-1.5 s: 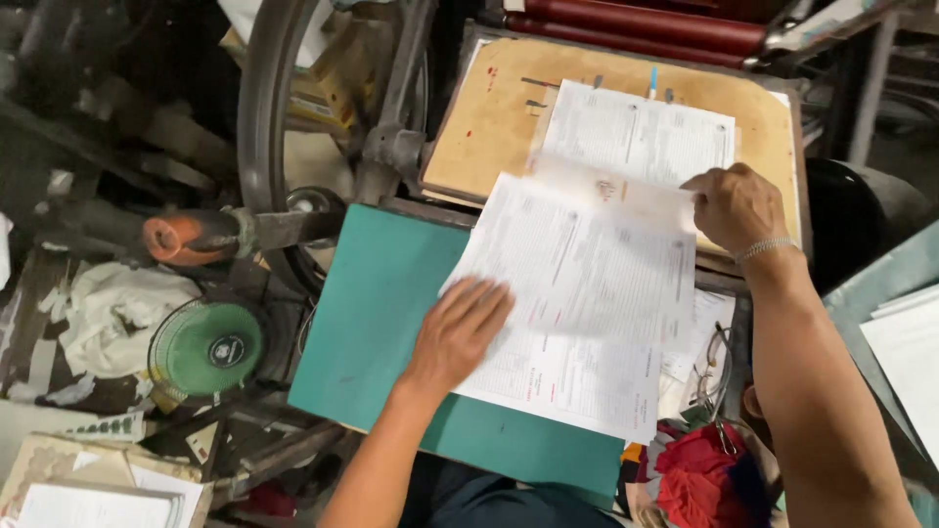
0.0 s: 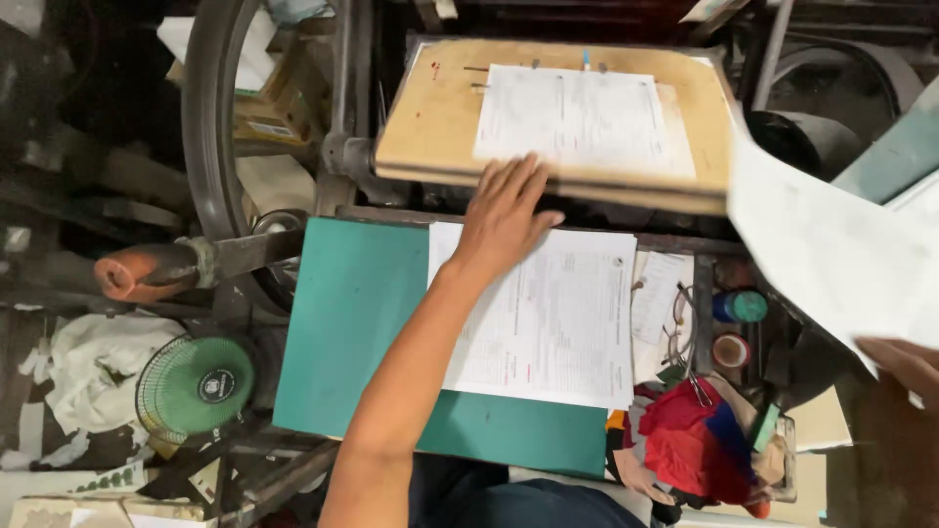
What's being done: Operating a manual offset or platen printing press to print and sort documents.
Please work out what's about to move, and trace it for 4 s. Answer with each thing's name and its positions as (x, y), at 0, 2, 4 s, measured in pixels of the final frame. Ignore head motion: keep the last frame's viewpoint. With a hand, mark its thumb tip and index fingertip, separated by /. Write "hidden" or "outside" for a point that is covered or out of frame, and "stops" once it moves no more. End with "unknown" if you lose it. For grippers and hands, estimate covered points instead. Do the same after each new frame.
white printed form sheet: (836, 257) (555, 138) (555, 138)
white printed form sheet: hidden (743, 257) (577, 113)
left hand: (556, 215)/(542, 169) (509, 213)/(529, 181) (550, 262)/(540, 222)
right hand: (835, 375)/(858, 332) (797, 364)/(810, 347) (839, 392)/(839, 370)

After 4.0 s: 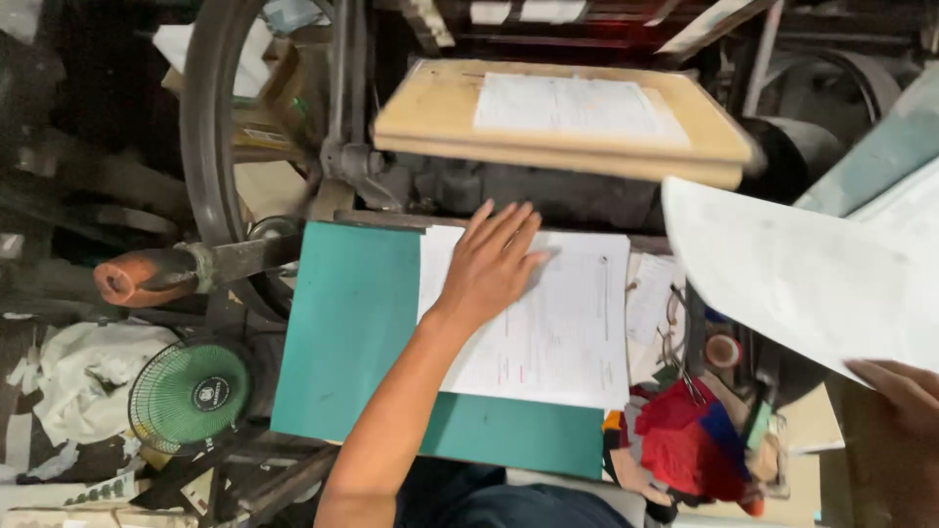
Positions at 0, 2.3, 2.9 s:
white printed form sheet: (804, 283) (565, 122) (504, 267)
left hand: (542, 256)/(531, 215) (543, 232)/(527, 182) (448, 336)/(458, 308)

